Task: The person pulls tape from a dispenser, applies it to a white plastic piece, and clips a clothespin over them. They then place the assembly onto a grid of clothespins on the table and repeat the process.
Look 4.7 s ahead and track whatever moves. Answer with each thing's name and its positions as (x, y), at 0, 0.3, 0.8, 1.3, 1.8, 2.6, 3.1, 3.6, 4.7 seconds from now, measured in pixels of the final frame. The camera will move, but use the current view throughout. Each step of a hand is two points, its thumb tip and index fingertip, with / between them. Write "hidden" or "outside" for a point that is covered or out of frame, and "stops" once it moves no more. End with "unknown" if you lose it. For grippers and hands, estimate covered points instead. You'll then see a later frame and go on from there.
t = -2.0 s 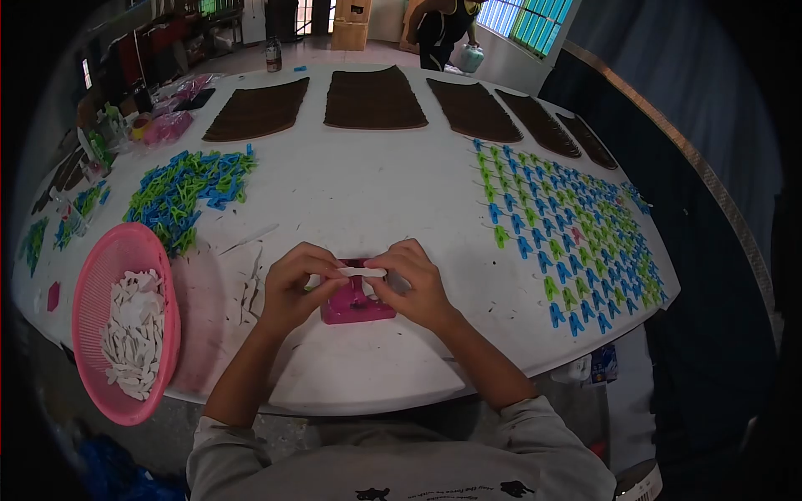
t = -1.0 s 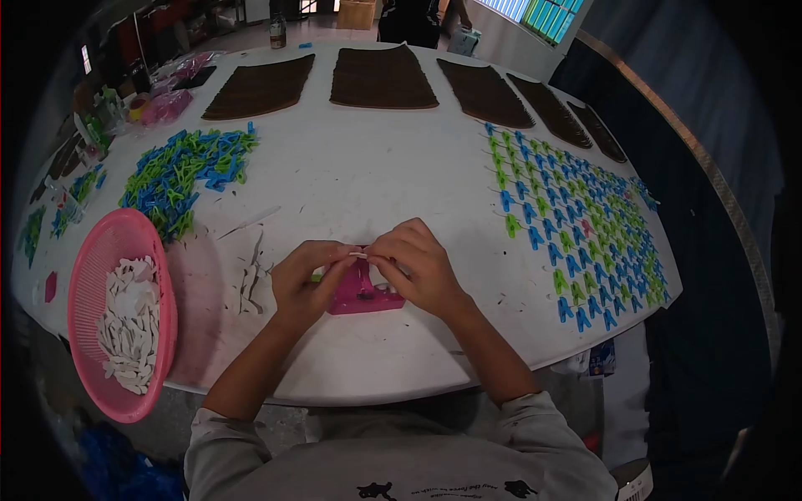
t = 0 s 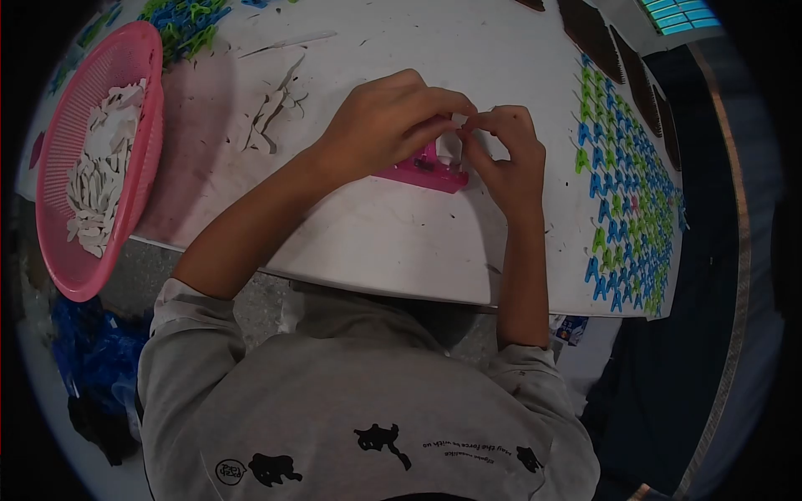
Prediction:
white plastic piece: (459, 123) (455, 120) (456, 128) (457, 134) (463, 136) (461, 121) (447, 90) outside (400, 33)
left hand: (446, 125)/(464, 107) (447, 127)/(458, 107) (434, 126)/(442, 115) (429, 134)/(437, 122) (433, 134)/(439, 125) (440, 136)/(434, 125) (433, 111)/(434, 93) outside (392, 49)/(390, 36)
right hand: (467, 136)/(468, 125) (467, 138)/(467, 125) (470, 143)/(471, 130) (475, 148)/(477, 136) (485, 149)/(485, 136) (460, 126)/(461, 100) (442, 99)/(438, 62) outside (521, 101)/(533, 86)

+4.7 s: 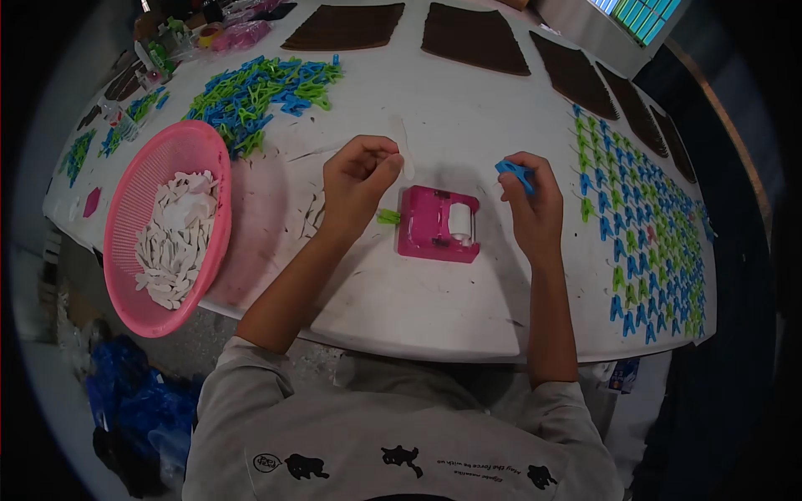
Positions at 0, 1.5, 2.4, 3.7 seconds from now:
white plastic piece: (401, 145) (454, 199) (455, 198) (446, 181)
blue clothespin: (515, 175) (475, 210) (475, 212) (469, 192)
left hand: (398, 159)/(395, 148) (438, 210)/(444, 192) (436, 209)/(444, 193) (425, 187)/(435, 174)
right hand: (499, 176)/(509, 161) (459, 217)/(461, 194) (460, 218)/(461, 195) (505, 188)/(483, 180)

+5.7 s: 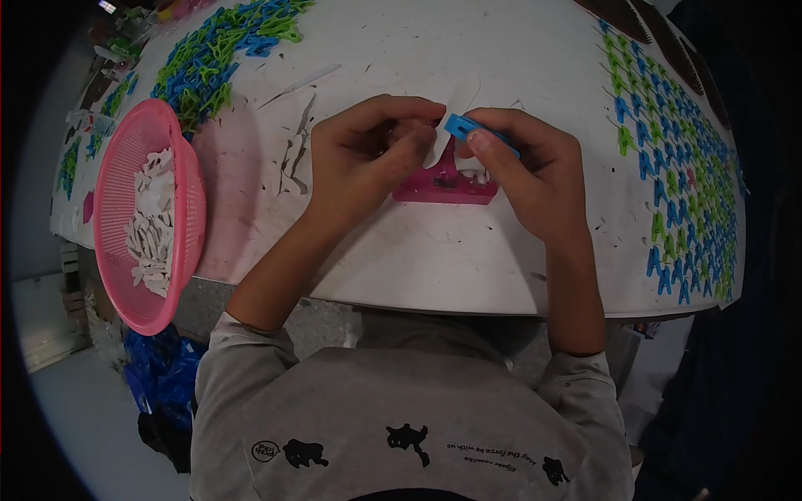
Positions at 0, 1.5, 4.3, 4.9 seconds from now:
white plastic piece: (449, 121) (454, 140) (506, 153) (560, 185)
blue clothespin: (476, 133) (481, 136) (527, 153) (586, 186)
left hand: (422, 135)/(434, 111) (386, 97)/(382, 93) (382, 98)/(379, 93) (386, 96)/(391, 87)
right hand: (475, 139)/(460, 120) (466, 140)/(456, 120) (526, 165)/(514, 150) (568, 181)/(561, 171)

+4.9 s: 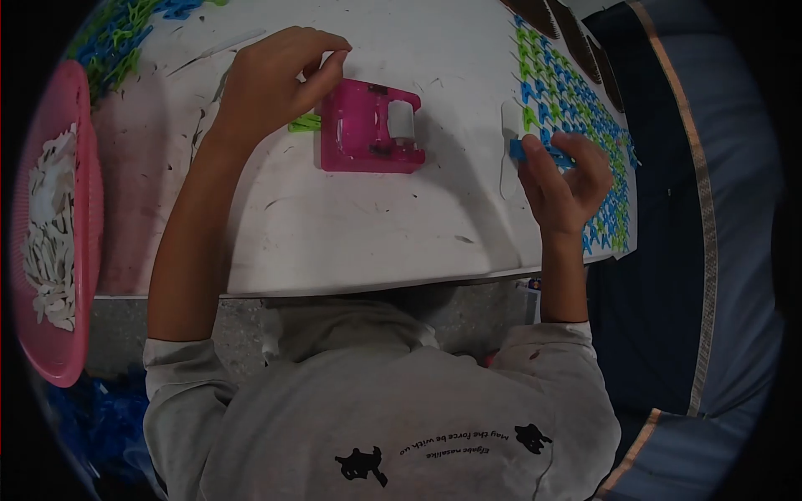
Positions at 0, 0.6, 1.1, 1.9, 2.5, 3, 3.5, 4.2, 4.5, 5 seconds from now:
white plastic piece: (509, 149) (498, 151) (523, 157) (536, 157) (535, 159) (537, 157) stops
blue clothespin: (533, 150) (505, 162) (529, 173) (546, 169) stops
left hand: (336, 57)/(343, 49) (335, 56)/(342, 49) (331, 55)/(337, 49) (324, 53)/(328, 48) (321, 50)/(325, 44) unknown
right hand: (509, 147)/(519, 136) (501, 171)/(509, 158) (532, 178)/(531, 179) (546, 171)/(549, 180) (543, 182)/(557, 185) stops

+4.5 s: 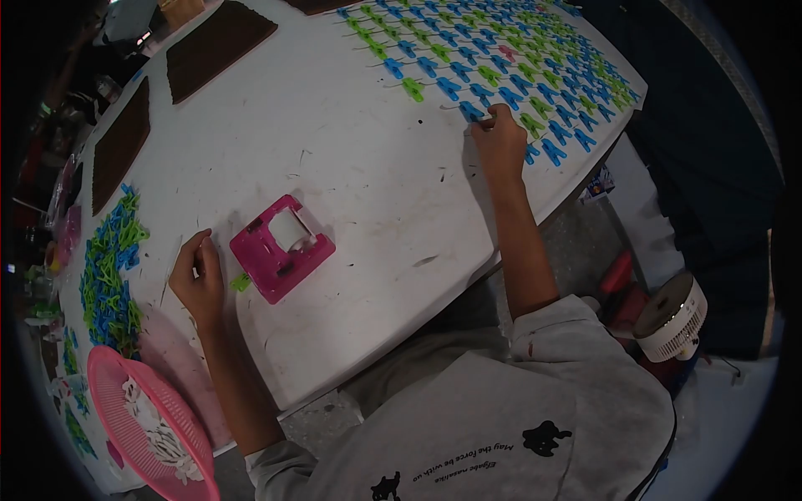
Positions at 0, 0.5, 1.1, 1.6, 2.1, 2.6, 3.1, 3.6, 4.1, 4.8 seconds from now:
white plastic piece: hidden hidden hidden hidden hidden hidden (172, 277) (256, 235) stops
left hand: (204, 239)/(204, 231) (204, 239)/(204, 231) (205, 239)/(204, 232) (204, 237)/(204, 230) (163, 283)/(157, 282) (189, 293)/(183, 296) (184, 276)/(177, 263) (255, 249)/(236, 247) (248, 242)/(233, 230) (248, 242)/(237, 231)
right hand: (476, 126)/(489, 112) (475, 127)/(489, 112) (474, 126)/(488, 112) (473, 128)/(486, 114) (330, 155)/(332, 122) (298, 151)/(296, 124) (295, 160)/(290, 138) (276, 226)/(257, 224) stops

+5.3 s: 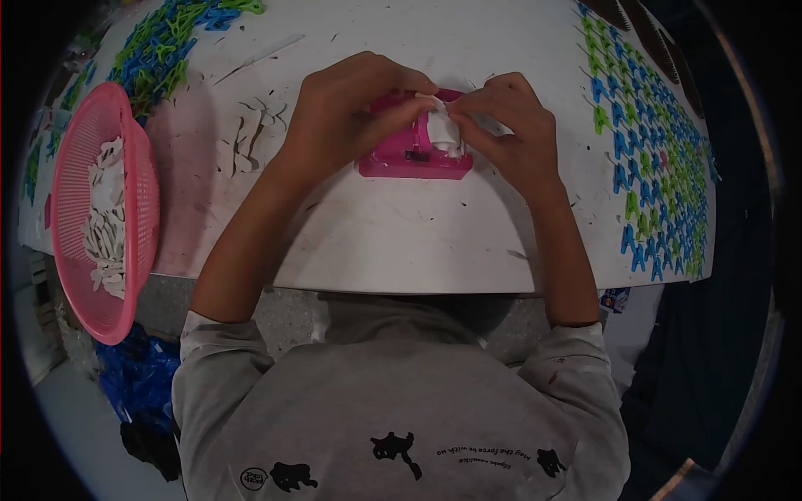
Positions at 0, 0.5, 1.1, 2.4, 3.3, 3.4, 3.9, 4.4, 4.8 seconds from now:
white plastic piece: (434, 101) (434, 106) (440, 110) (455, 116) (478, 106) (467, 102) (431, 89) (399, 58) (206, 30)
left hand: (421, 105)/(421, 86) (419, 113)/(427, 91) (411, 113)/(423, 98) (427, 119)/(426, 105) (433, 120)/(432, 112) (434, 120)/(431, 111) (427, 119)/(421, 107) (398, 91)/(389, 79) (223, 21)/(212, 25)
right hand: (456, 118)/(455, 106) (460, 123)/(458, 109) (469, 123)/(461, 111) (479, 124)/(471, 113) (485, 111)/(473, 95) (479, 107)/(464, 86) (432, 100)/(418, 70) (407, 67)/(358, 40) outside

